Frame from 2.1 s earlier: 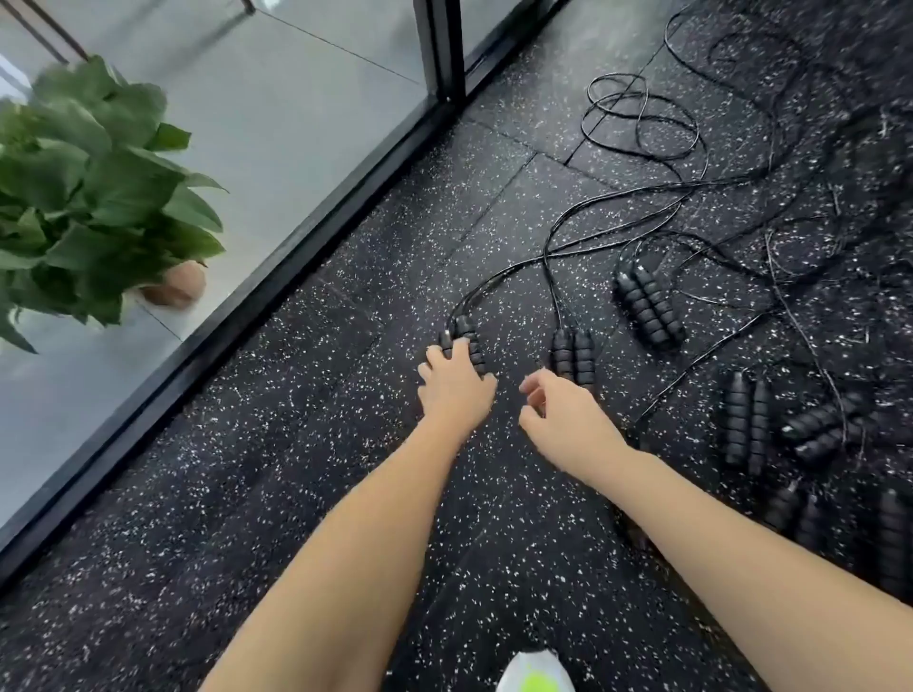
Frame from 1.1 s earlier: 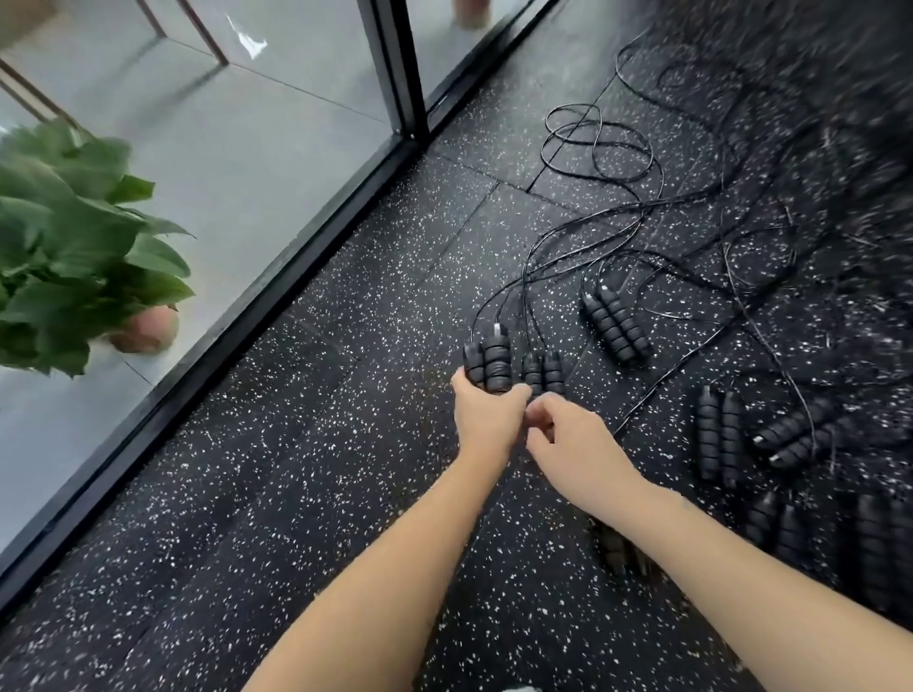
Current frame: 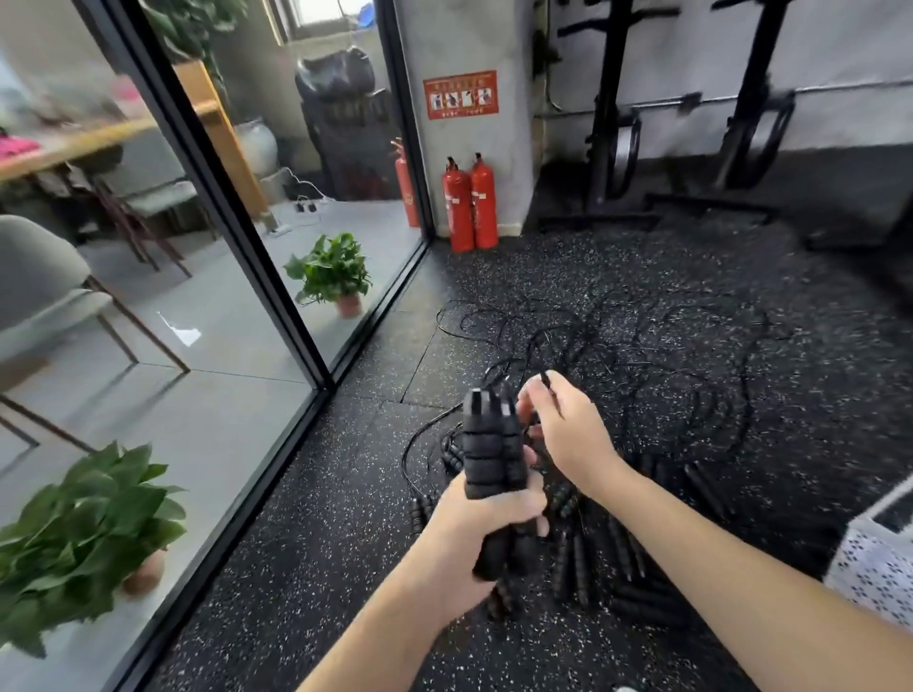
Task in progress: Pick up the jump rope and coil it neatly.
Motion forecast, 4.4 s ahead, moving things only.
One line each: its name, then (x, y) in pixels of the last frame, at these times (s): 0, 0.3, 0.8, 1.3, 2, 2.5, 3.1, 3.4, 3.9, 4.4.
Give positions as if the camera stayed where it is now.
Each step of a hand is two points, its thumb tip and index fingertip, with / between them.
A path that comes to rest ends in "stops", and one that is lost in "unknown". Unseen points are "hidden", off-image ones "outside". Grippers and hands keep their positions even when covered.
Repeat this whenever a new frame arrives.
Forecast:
black jump rope with foam handles: (496, 478) (528, 425) (575, 356) (567, 399) (695, 466) (691, 467) (623, 433) (614, 427) (618, 437) (671, 474)
left hand: (547, 515)/(546, 463) (589, 466)/(567, 402) (695, 391)/(643, 326) (675, 457)/(624, 378) (791, 517)/(673, 426) (757, 503)/(757, 485) (690, 458)/(675, 437) (685, 449)/(665, 431) (672, 464)/(665, 445) (739, 519)/(746, 457)
right hand: (531, 382)/(523, 406) (586, 310)/(561, 341) (700, 408)/(620, 412) (679, 484)/(686, 496) (784, 463)/(769, 433) (746, 411)/(742, 379) (673, 548)/(679, 537) (733, 525)/(729, 468) (718, 534)/(724, 519) (832, 474)/(743, 535)

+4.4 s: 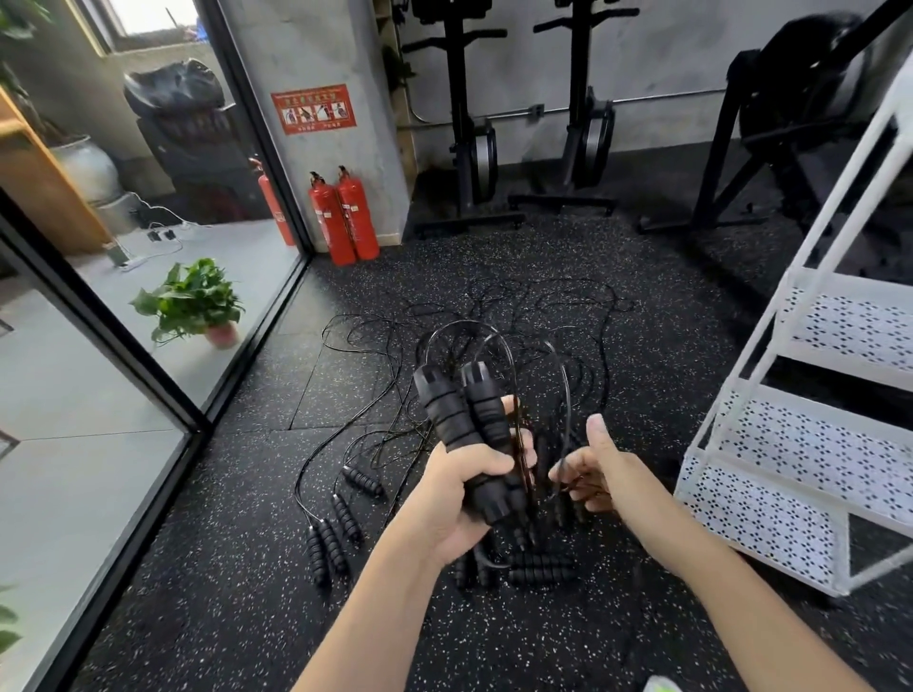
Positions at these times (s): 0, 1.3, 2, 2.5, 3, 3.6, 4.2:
black jump rope with foam handles: (475, 442) (515, 470) (506, 462) (516, 470) (460, 417) (424, 409) (474, 415)
left hand: (515, 467)/(528, 414) (531, 501)/(578, 440) (528, 492)/(583, 439) (549, 514)/(586, 458) (489, 381)/(504, 398) (469, 383)/(458, 369) (508, 383)/(532, 388)
right hand: (591, 414)/(546, 481) (515, 332)/(490, 338) (498, 299)/(494, 373) (487, 310)/(546, 367) (492, 353)/(489, 350) (499, 480)/(501, 413) (531, 412)/(526, 404)

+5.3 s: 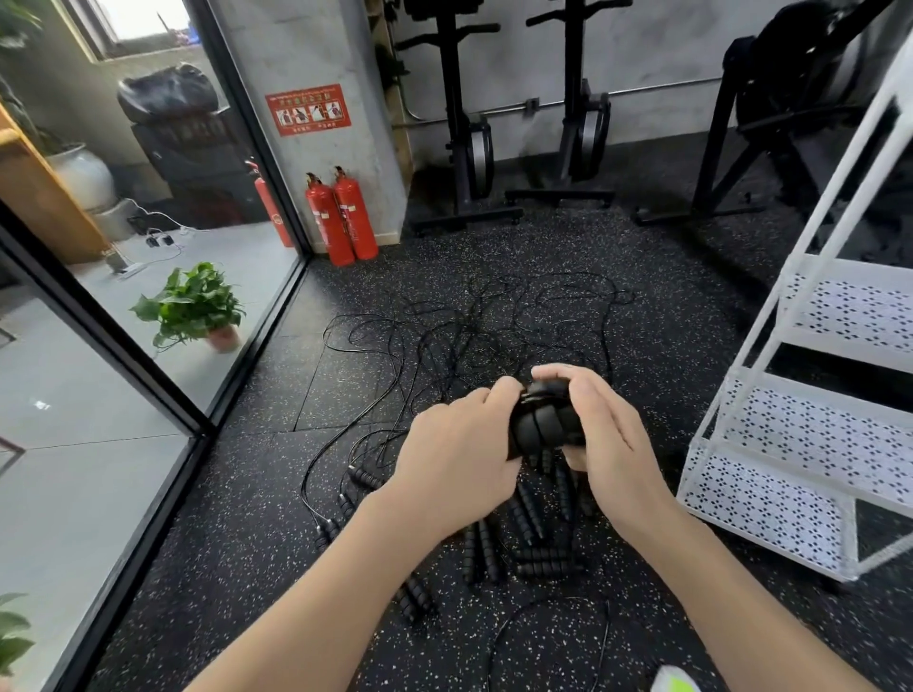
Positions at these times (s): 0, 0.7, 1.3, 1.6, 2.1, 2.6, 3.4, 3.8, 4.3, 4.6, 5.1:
black jump rope with foam handles: (528, 424) (488, 405) (533, 472) (521, 403) (484, 396) (517, 452) (552, 455) (511, 385) (513, 447) (521, 440) (521, 405)
left hand: (518, 434)/(516, 395) (464, 415)/(463, 386) (491, 498)/(504, 435) (492, 436)/(496, 390) (443, 393)/(443, 348) (462, 458)/(487, 411) (507, 461)/(529, 422) (464, 427)/(482, 365) (472, 452)/(499, 405) (476, 453)/(490, 409) (475, 430)/(477, 387)
right hand: (574, 383)/(535, 378) (485, 451)/(506, 466) (504, 367)/(566, 410) (538, 421)/(530, 464) (490, 477)/(492, 483) (508, 429)/(516, 411) (563, 442)/(549, 454) (499, 504)/(486, 483) (510, 432)/(522, 412) (522, 404)/(513, 391) (545, 424)/(531, 440)

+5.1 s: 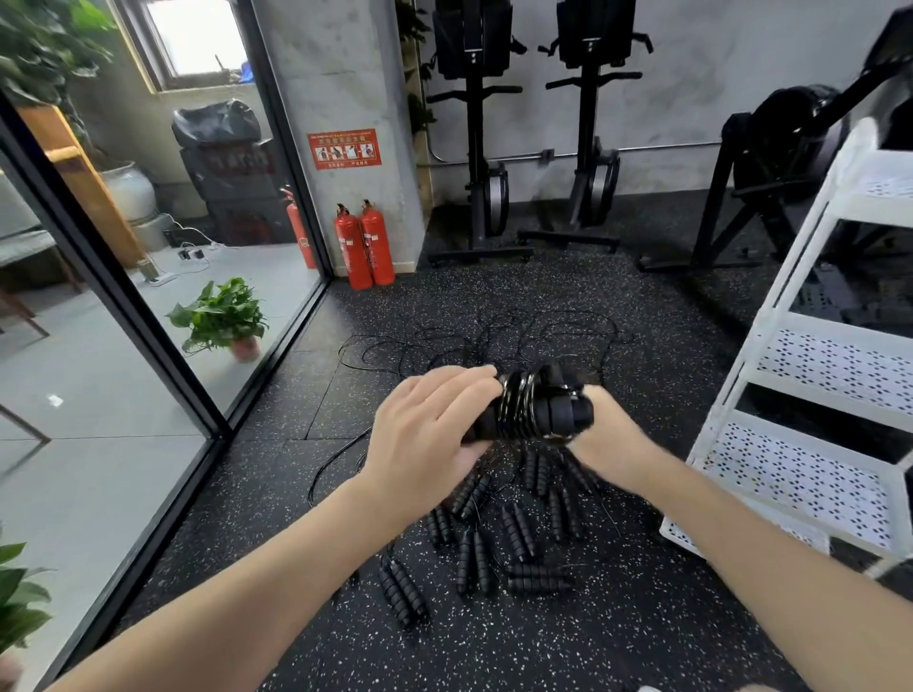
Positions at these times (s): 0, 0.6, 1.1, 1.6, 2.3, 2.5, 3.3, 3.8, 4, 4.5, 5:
black jump rope with foam handles: (521, 407) (485, 392) (479, 380) (535, 443) (532, 455) (519, 443) (494, 490) (522, 501) (524, 501) (517, 453) (485, 471)
left hand: (484, 422)/(488, 388) (450, 419)/(472, 375) (461, 404)/(472, 355) (482, 475)/(505, 421) (504, 466)/(504, 421) (489, 464)/(483, 419) (477, 512)/(485, 475) (487, 504)/(494, 473) (495, 498)/(495, 470) (476, 473)/(490, 442) (467, 480)/(486, 459)
right hand: (538, 425)/(527, 435) (511, 432)/(503, 423) (503, 418)/(507, 414) (528, 420)/(522, 404) (543, 464)/(533, 449) (520, 471)/(521, 496) (493, 491)/(489, 482) (514, 466)/(507, 460) (520, 468)/(510, 468) (498, 511)/(497, 507) (483, 475)/(474, 465)

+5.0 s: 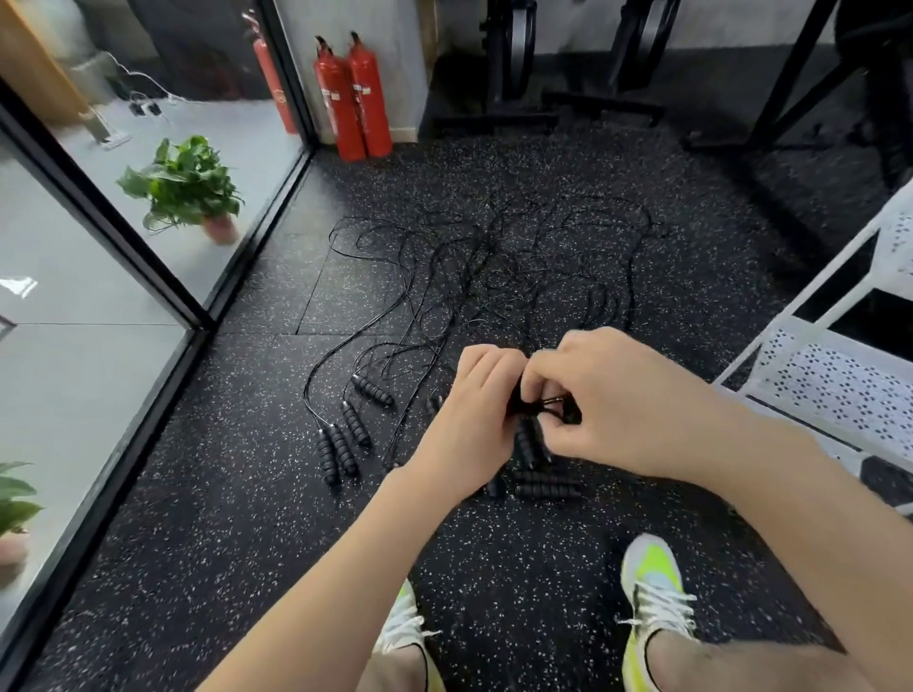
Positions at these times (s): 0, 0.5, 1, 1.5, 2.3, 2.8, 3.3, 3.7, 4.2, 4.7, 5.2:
black jump rope with foam handles: (531, 401) (615, 396) (570, 345) (515, 309) (530, 303) (546, 304) (555, 304) (547, 311) (542, 311) (555, 332) (560, 320)
left hand: (499, 407)/(530, 382) (533, 418)/(565, 372) (535, 373)/(539, 316) (515, 343)/(521, 340) (533, 326)/(527, 344) (532, 335)/(536, 321) (563, 376)/(525, 273) (552, 370)/(525, 281) (542, 367)/(516, 286) (550, 378)/(541, 303) (563, 372)/(525, 293)
right hand: (535, 413)/(520, 395) (596, 351)/(584, 342) (580, 349)/(567, 346) (560, 339)/(545, 347) (553, 346)/(545, 331) (556, 340)/(550, 311) (560, 327)/(557, 319) (562, 335)/(560, 327) (553, 342)/(547, 343) (554, 357)/(542, 360) (583, 336)/(587, 335)

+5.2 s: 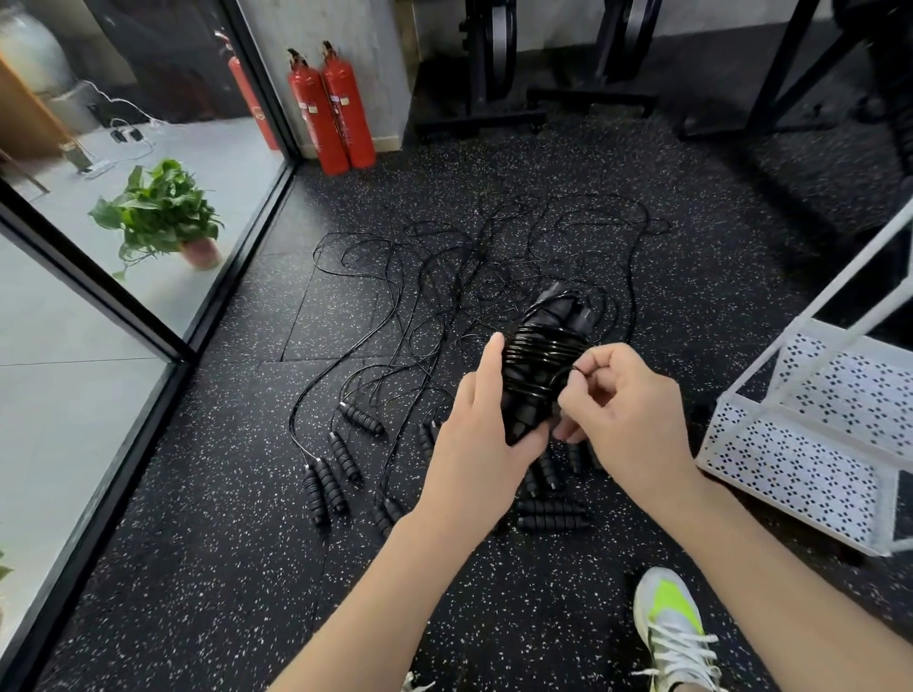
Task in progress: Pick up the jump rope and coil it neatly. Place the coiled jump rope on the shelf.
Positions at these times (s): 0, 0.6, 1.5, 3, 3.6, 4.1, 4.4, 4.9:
black jump rope with foam handles: (541, 361) (538, 363) (540, 380) hidden hidden hidden hidden hidden
left hand: (550, 422)/(498, 329) (550, 421)/(524, 347) (548, 438)/(517, 352) unknown
right hand: (570, 379)/(574, 379) (550, 379)/(577, 380) (585, 349)/(602, 334) unknown

